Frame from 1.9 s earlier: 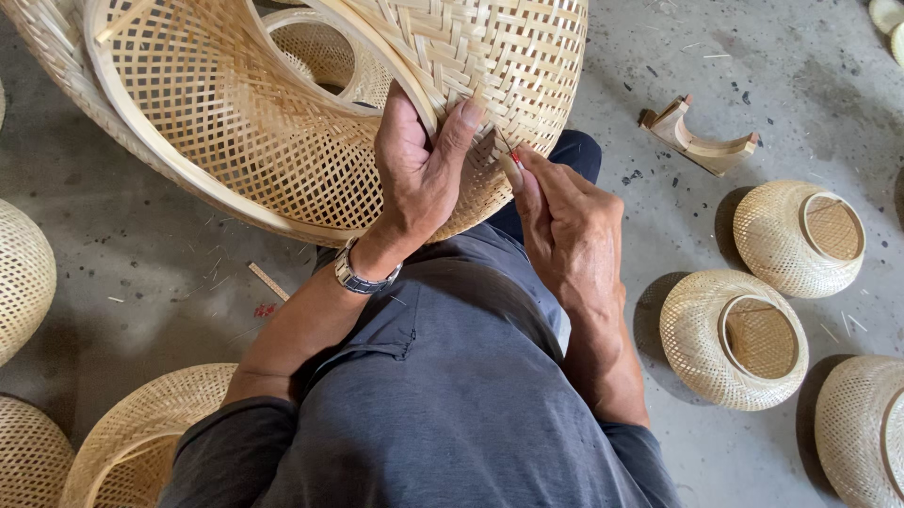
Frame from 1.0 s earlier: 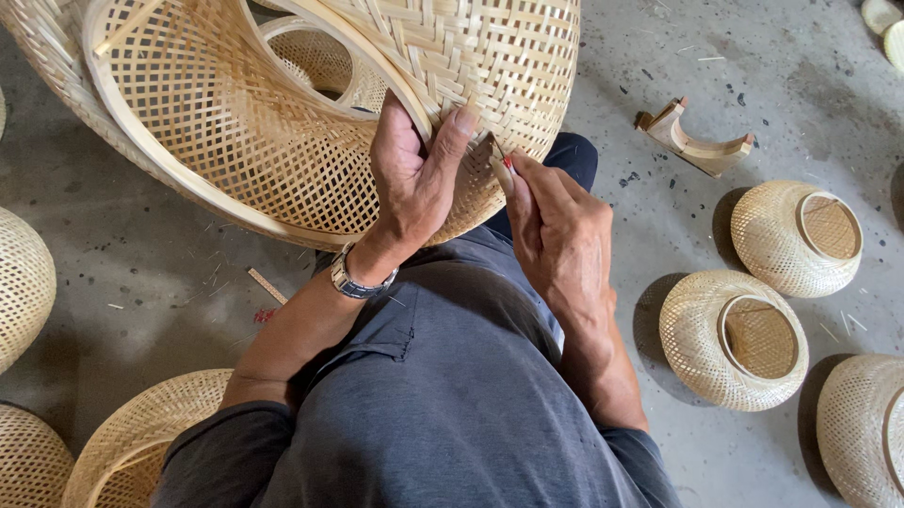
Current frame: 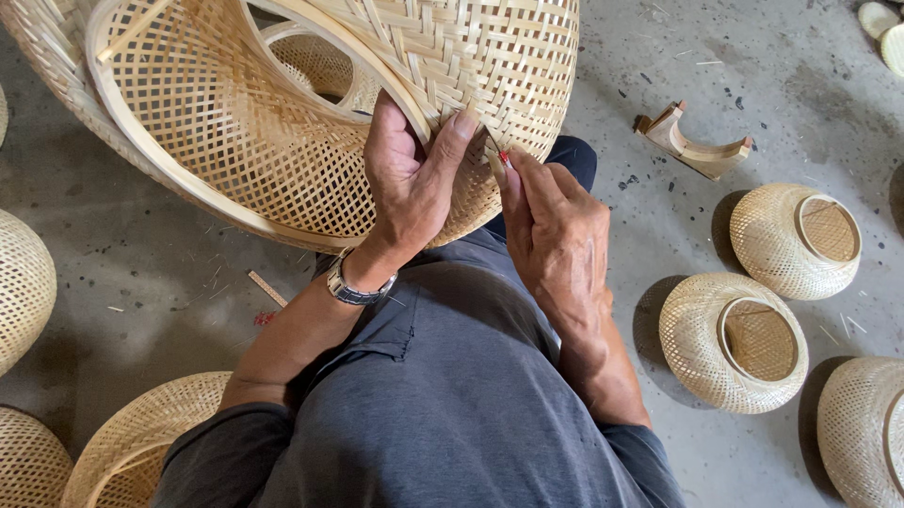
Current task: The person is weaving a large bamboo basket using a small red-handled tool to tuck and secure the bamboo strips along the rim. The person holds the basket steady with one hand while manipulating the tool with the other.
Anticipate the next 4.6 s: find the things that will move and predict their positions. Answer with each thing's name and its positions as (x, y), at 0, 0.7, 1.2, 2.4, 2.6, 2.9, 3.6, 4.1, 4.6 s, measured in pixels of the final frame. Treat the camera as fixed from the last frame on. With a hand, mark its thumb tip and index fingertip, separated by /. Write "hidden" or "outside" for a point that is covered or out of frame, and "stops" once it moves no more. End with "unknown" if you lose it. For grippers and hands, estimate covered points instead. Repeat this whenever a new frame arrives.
small red-handled knife: (504, 158) (503, 166) (505, 163) (498, 175) (498, 175) (506, 169) (495, 178) (496, 175) (501, 172)
right hand: (500, 173)/(510, 149) (500, 184)/(508, 158) (504, 179)/(515, 159) (497, 188)/(501, 166) (494, 186)/(502, 167) (503, 183)/(508, 165) (488, 192)/(502, 167) (491, 188)/(504, 163) (497, 185)/(506, 165)

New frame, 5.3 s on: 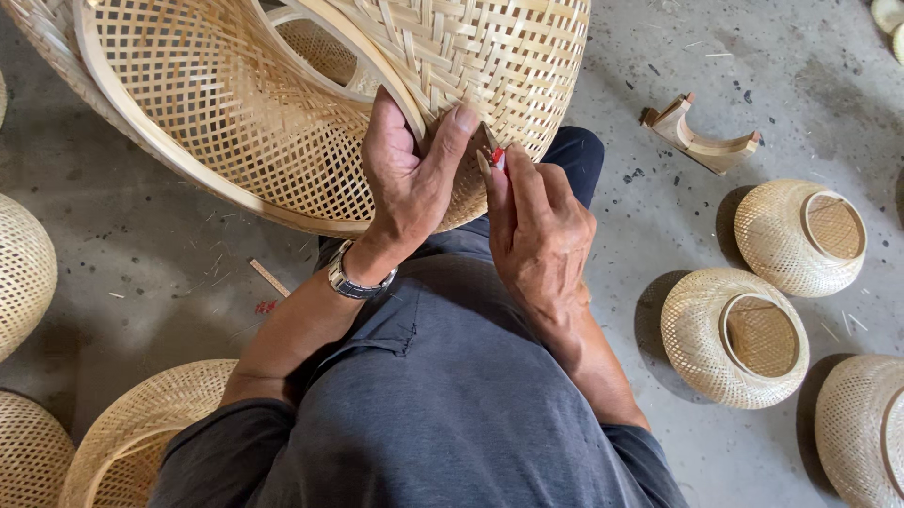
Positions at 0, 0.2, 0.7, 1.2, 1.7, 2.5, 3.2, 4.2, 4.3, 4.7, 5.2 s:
right hand: (493, 172)/(513, 146) (498, 170)/(515, 142) (494, 178)/(514, 155) (497, 173)/(508, 150) (495, 170)/(513, 142) (499, 178)/(510, 152) (504, 181)/(512, 162) (511, 171)/(517, 152) (509, 171)/(518, 152) (514, 168)/(516, 151) (499, 172)/(510, 154)

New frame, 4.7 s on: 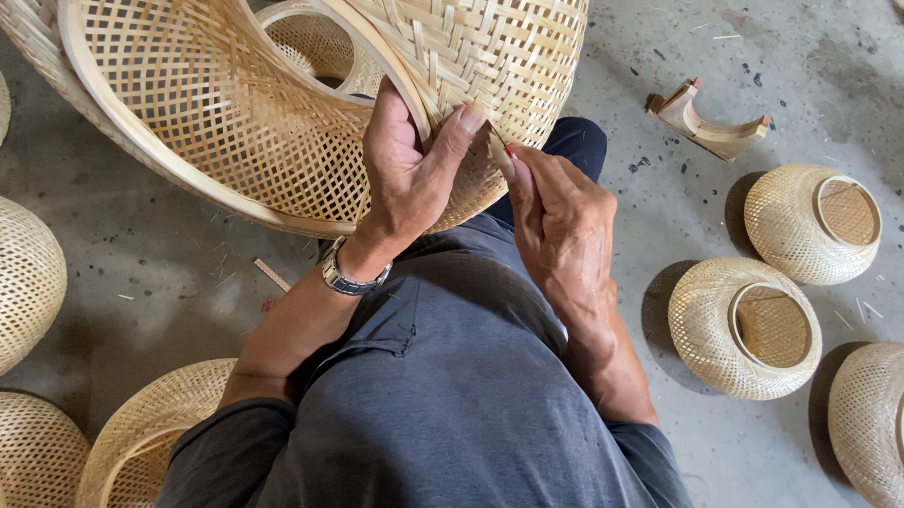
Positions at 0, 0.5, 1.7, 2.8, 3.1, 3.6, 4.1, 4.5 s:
small red-handled knife: (508, 151) (496, 157) (488, 151) (495, 154) (492, 180) (532, 172) (527, 164) (542, 163)
left hand: (470, 113)/(452, 88) (463, 111)/(443, 81) (462, 109)/(442, 84) (459, 120)/(439, 90) (449, 117)/(437, 94) (455, 118)/(437, 91) (452, 120)/(435, 94) (448, 90)/(426, 46)
right hand: (508, 163)/(510, 145) (493, 168)/(504, 149) (478, 169)/(506, 134) (486, 171)/(510, 141) (472, 190)/(496, 162) (489, 169)/(497, 132) (483, 167)/(485, 135) (512, 158)/(520, 112)

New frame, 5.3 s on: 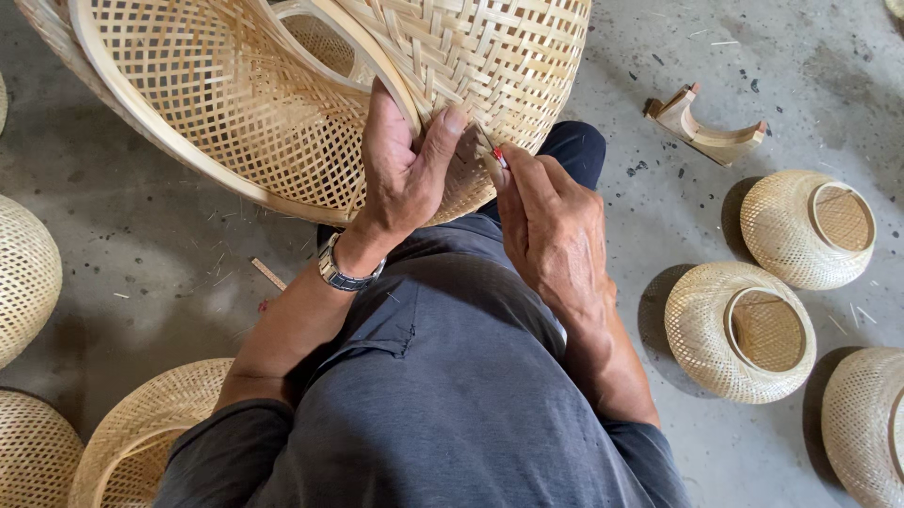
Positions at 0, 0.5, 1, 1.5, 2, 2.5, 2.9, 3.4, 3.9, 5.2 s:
left hand: (454, 116)/(439, 69) (457, 120)/(439, 75) (454, 111)/(432, 84) (442, 112)/(433, 92) (443, 105)/(432, 84) (442, 108)/(420, 71) (453, 111)/(435, 77) (456, 112)/(437, 80) (447, 106)/(427, 82) (462, 106)/(428, 68)
right hand: (492, 170)/(502, 148) (505, 161)/(510, 142) (495, 174)/(507, 146) (490, 166)/(502, 139) (494, 162)/(506, 134) (489, 164)/(503, 130) (492, 168)/(509, 136) (504, 166)/(514, 135) (497, 178)/(508, 144) (477, 164)/(505, 123)

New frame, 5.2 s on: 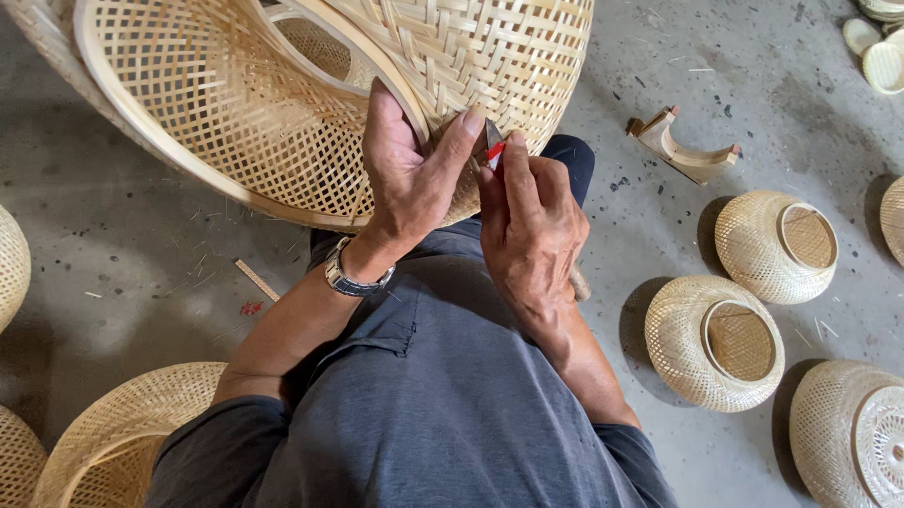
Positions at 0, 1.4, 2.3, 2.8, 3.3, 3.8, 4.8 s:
large woven bamboo basket: (326, 89) (345, 92) (352, 85) (343, 88) (323, 85) (317, 78) (298, 79)
small red-handled knife: (494, 152) (578, 125) (512, 156) (513, 153) (505, 161) (491, 149) (500, 159)
left hand: (472, 114)/(441, 76) (410, 42)/(411, 64) (496, 68)/(479, 13) (488, 81)/(471, 21) (486, 79)/(455, 21) (483, 78)/(445, 17) (464, 99)/(430, 41)
right hand: (483, 171)/(513, 132) (576, 137)/(562, 130) (509, 169)/(516, 141) (512, 165)/(514, 142) (487, 166)/(506, 144) (479, 162)/(506, 116) (492, 170)/(505, 150)

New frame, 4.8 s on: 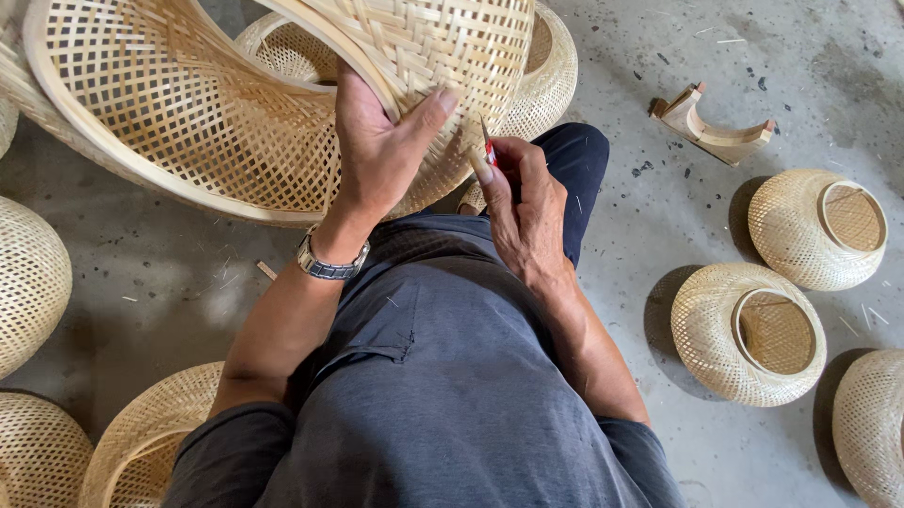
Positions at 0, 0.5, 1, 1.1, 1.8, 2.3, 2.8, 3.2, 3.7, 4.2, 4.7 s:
large woven bamboo basket: (275, 85) (283, 93) (306, 86) (315, 85) (311, 94) stops
small red-handled knife: (490, 152) (519, 144) (523, 150) (518, 159) (502, 161) (499, 160) (495, 167) (496, 160) stops
left hand: (446, 92)/(407, 35) (457, 126)/(412, 64) (414, 34)/(405, 11) (422, 27)/(416, 5) (468, 100)/(443, 60) (464, 108)/(439, 63) (455, 112)/(433, 62) (456, 114)/(436, 67) (458, 112)/(434, 67) (454, 111)/(436, 73) (456, 110)/(437, 83)
right hand: (482, 164)/(495, 143) (509, 156)/(525, 127) (518, 165)/(517, 150) (513, 170)/(520, 150) (497, 176)/(505, 149) (497, 177)/(503, 148) (494, 183)/(501, 151) (490, 173)/(499, 145) stops

